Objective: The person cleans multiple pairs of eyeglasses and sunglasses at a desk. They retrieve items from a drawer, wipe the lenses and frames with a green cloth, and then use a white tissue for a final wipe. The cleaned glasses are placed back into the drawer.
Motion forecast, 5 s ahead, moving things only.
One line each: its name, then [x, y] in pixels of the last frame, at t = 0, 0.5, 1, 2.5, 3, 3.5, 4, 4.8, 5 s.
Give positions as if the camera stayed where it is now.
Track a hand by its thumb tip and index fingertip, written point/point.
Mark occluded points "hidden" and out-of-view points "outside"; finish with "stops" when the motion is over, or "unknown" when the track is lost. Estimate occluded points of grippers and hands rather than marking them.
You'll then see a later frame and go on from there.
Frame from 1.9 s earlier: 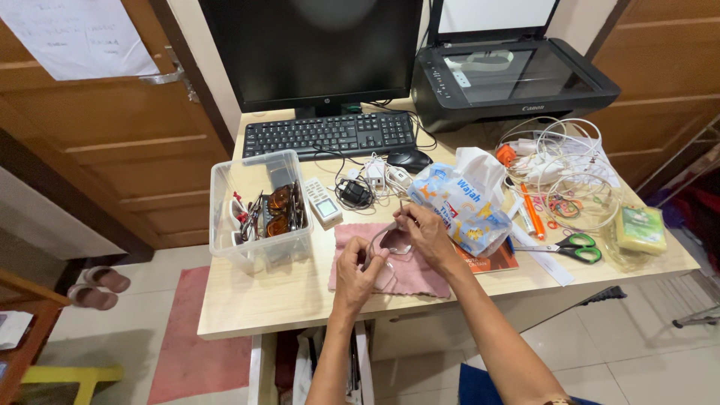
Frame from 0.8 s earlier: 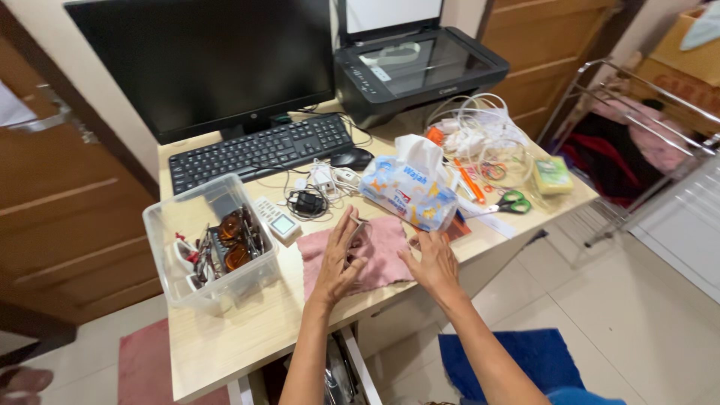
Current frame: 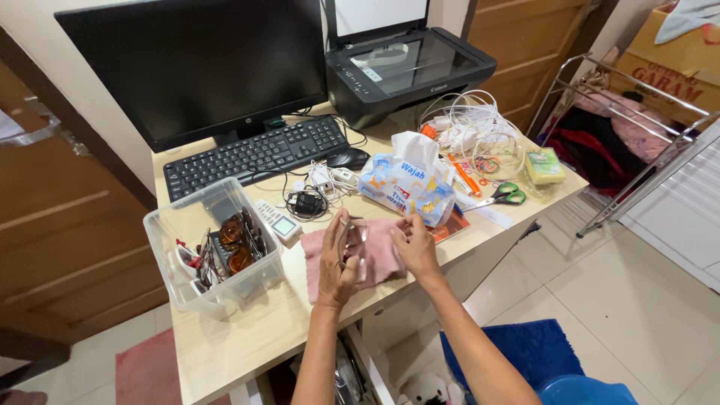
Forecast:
thin-framed tinted glasses: [357, 250] [353, 238] [352, 240] [350, 238] [349, 233] stops
pink and green cleaning cloth: [371, 254] [349, 248] [351, 245] [353, 243] [353, 236] stops
left hand: [355, 254]/[345, 214] [356, 258]/[352, 220] [354, 258]/[351, 220] [350, 250]/[341, 215] [350, 244]/[343, 216] [349, 250]/[344, 215] [352, 245]/[350, 215] [341, 239]/[351, 208] [341, 238]/[350, 208]
right hand: [391, 231]/[400, 224] [358, 250]/[351, 239] [353, 255]/[346, 238] [356, 243]/[356, 235] [356, 284]/[346, 272] [357, 286]/[345, 276] [364, 282]/[346, 268] [362, 277]/[342, 270] [365, 273]/[350, 261]

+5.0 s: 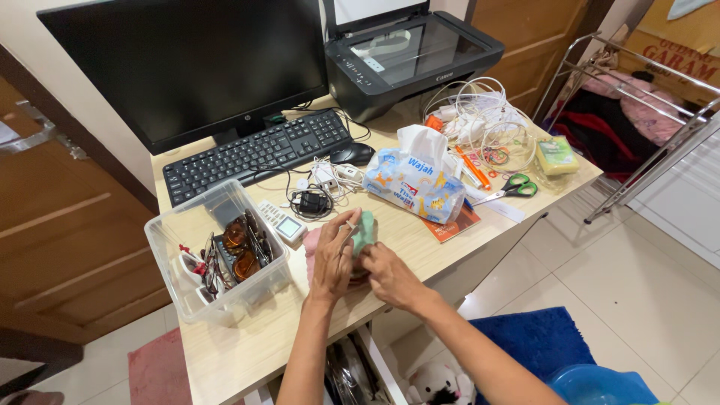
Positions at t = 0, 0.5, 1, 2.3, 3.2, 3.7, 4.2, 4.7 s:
thin-framed tinted glasses: [353, 236] [351, 234] [350, 239] [371, 237] [417, 232] [416, 235] [377, 244] [345, 221]
pink and green cleaning cloth: [362, 240] [362, 239] [363, 245] [367, 231] [351, 242] [360, 235] [377, 236] [355, 223]
left hand: [348, 242]/[357, 211] [347, 246]/[357, 213] [348, 248]/[357, 214] [359, 239]/[361, 202] [416, 245]/[420, 211] [418, 256]/[425, 221] [359, 247]/[358, 214] [334, 241]/[315, 212]
right hand: [374, 275]/[358, 263] [375, 283]/[359, 273] [367, 275]/[366, 268] [365, 244]/[363, 231] [390, 208]/[371, 206] [386, 204]/[367, 197] [393, 201]/[358, 203] [369, 242]/[361, 218]

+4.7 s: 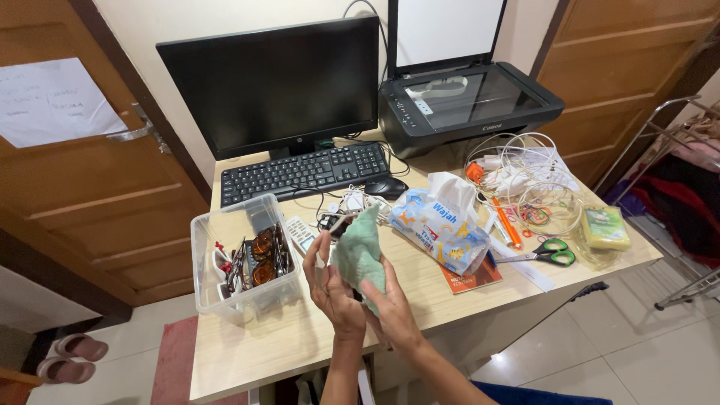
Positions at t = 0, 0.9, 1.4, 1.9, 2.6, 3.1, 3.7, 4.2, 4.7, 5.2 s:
thin-framed tinted glasses: [347, 253] [348, 261] [364, 254] [376, 243] [368, 240] [373, 246] [389, 257] [376, 256] [389, 251] [387, 258]
pink and green cleaning cloth: [360, 256] [376, 276] [378, 276] [379, 283] [377, 284] [384, 283] [391, 272] [404, 276] [408, 313] [398, 321]
left hand: [332, 270]/[321, 240] [316, 259]/[320, 232] [330, 263]/[331, 238] [331, 264]/[334, 239] [330, 264]/[333, 238] [335, 260]/[339, 232] [335, 254]/[344, 229] [356, 251]/[361, 220] [402, 267]/[404, 231] [395, 272]/[400, 239]
right hand: [368, 277]/[368, 253] [390, 275]/[372, 253] [378, 269]/[370, 251] [384, 259]/[373, 254] [371, 293]/[370, 266] [389, 270]/[385, 262] [408, 253]/[391, 245] [416, 254]/[385, 242] [398, 283]/[393, 273] [391, 294]/[384, 268]

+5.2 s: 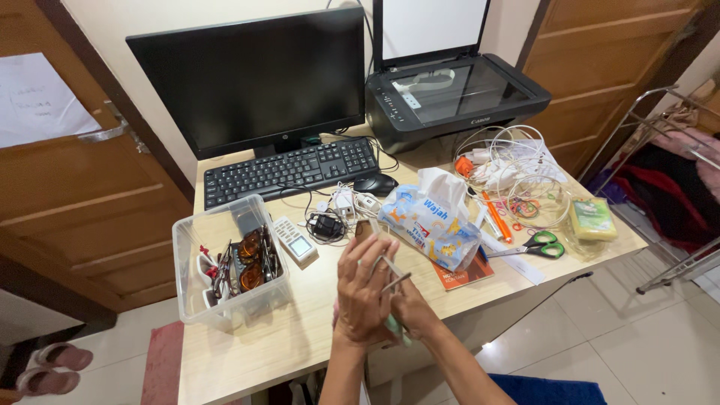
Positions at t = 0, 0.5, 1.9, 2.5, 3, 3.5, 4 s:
thin-framed tinted glasses: [380, 259] [379, 267] [374, 289] [371, 308] [375, 295] [409, 272] [399, 273]
pink and green cleaning cloth: [393, 320] [405, 250] [397, 256] [389, 271] [378, 264] [377, 256] [368, 264]
left hand: [389, 273]/[393, 240] [359, 269]/[367, 237] [335, 271]/[339, 246] [331, 276]/[343, 251] [355, 277]/[366, 252] [427, 306]/[434, 269] [417, 304]/[423, 269]
right hand: [385, 292]/[377, 266] [436, 240]/[402, 225] [402, 234]/[401, 228] [387, 237]/[388, 230] [370, 270]/[381, 232] [396, 247]/[393, 231] [401, 249]/[393, 237]

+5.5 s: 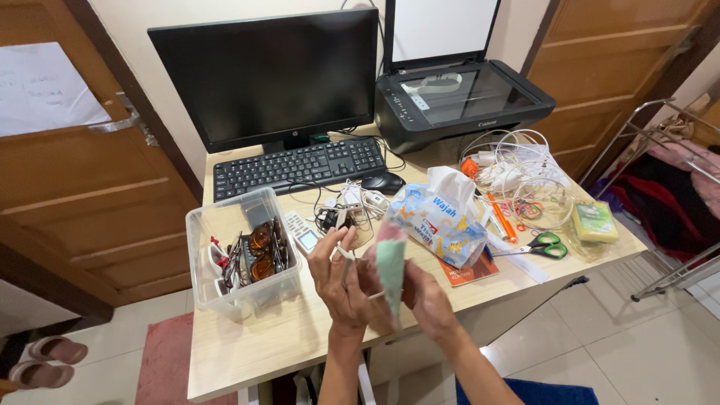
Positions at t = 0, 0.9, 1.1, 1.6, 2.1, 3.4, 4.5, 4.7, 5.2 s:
thin-framed tinted glasses: [369, 275] [365, 245] [363, 250] [382, 232] [374, 230] [357, 233] [379, 241] [389, 251] [402, 264]
pink and green cleaning cloth: [389, 266] [389, 284] [383, 272] [387, 274] [382, 278] [423, 266] [417, 251] [431, 248] [394, 241]
left hand: [348, 264]/[351, 231] [378, 271]/[384, 241] [348, 260]/[358, 230] [333, 255]/[336, 231] [345, 260]/[342, 233] [298, 249]/[302, 223] [372, 263]/[384, 232] [376, 267]/[391, 239] [409, 290]/[413, 260]
right hand: [409, 263]/[387, 257] [383, 274]/[374, 260] [399, 268]/[381, 263] [406, 268]/[391, 250] [378, 276]/[380, 245] [432, 259]/[416, 247] [440, 248]/[423, 234] [452, 235]/[424, 221] [411, 230]/[396, 230]

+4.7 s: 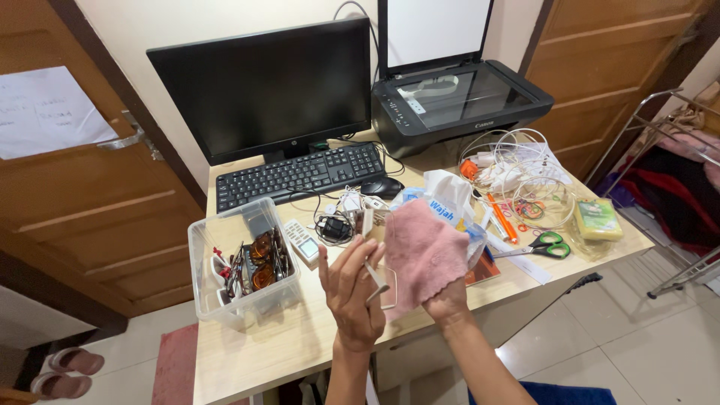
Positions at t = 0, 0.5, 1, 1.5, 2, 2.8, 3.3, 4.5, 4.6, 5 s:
thin-framed tinted glasses: [378, 259] [392, 271] [330, 272] [331, 276] [377, 265] [378, 262] [355, 278] [356, 287] [368, 286] [390, 281]
pink and green cleaning cloth: [423, 254] [386, 248] [361, 238] [382, 288] [394, 290] stops
white tissue: [448, 188] [448, 188] [448, 188] [448, 188] [448, 188] [458, 150] [418, 212] [389, 293] [393, 292] [396, 293]
left hand: [366, 275]/[381, 246] [400, 297]/[403, 267] [324, 288]/[331, 256] [321, 288]/[328, 256] [368, 276]/[376, 250] [367, 270]/[372, 239] [345, 287]/[346, 254] [340, 288]/[346, 258] [353, 282]/[360, 255] [378, 276]/[386, 247]
right hand: [446, 240]/[418, 226] [405, 236]/[390, 236] [398, 217]/[368, 210] [434, 276]/[433, 250] [464, 207]/[482, 192] [477, 121]/[487, 131] [426, 173]/[433, 176] [410, 269]/[416, 257] [413, 273]/[417, 258] [422, 277]/[427, 261]

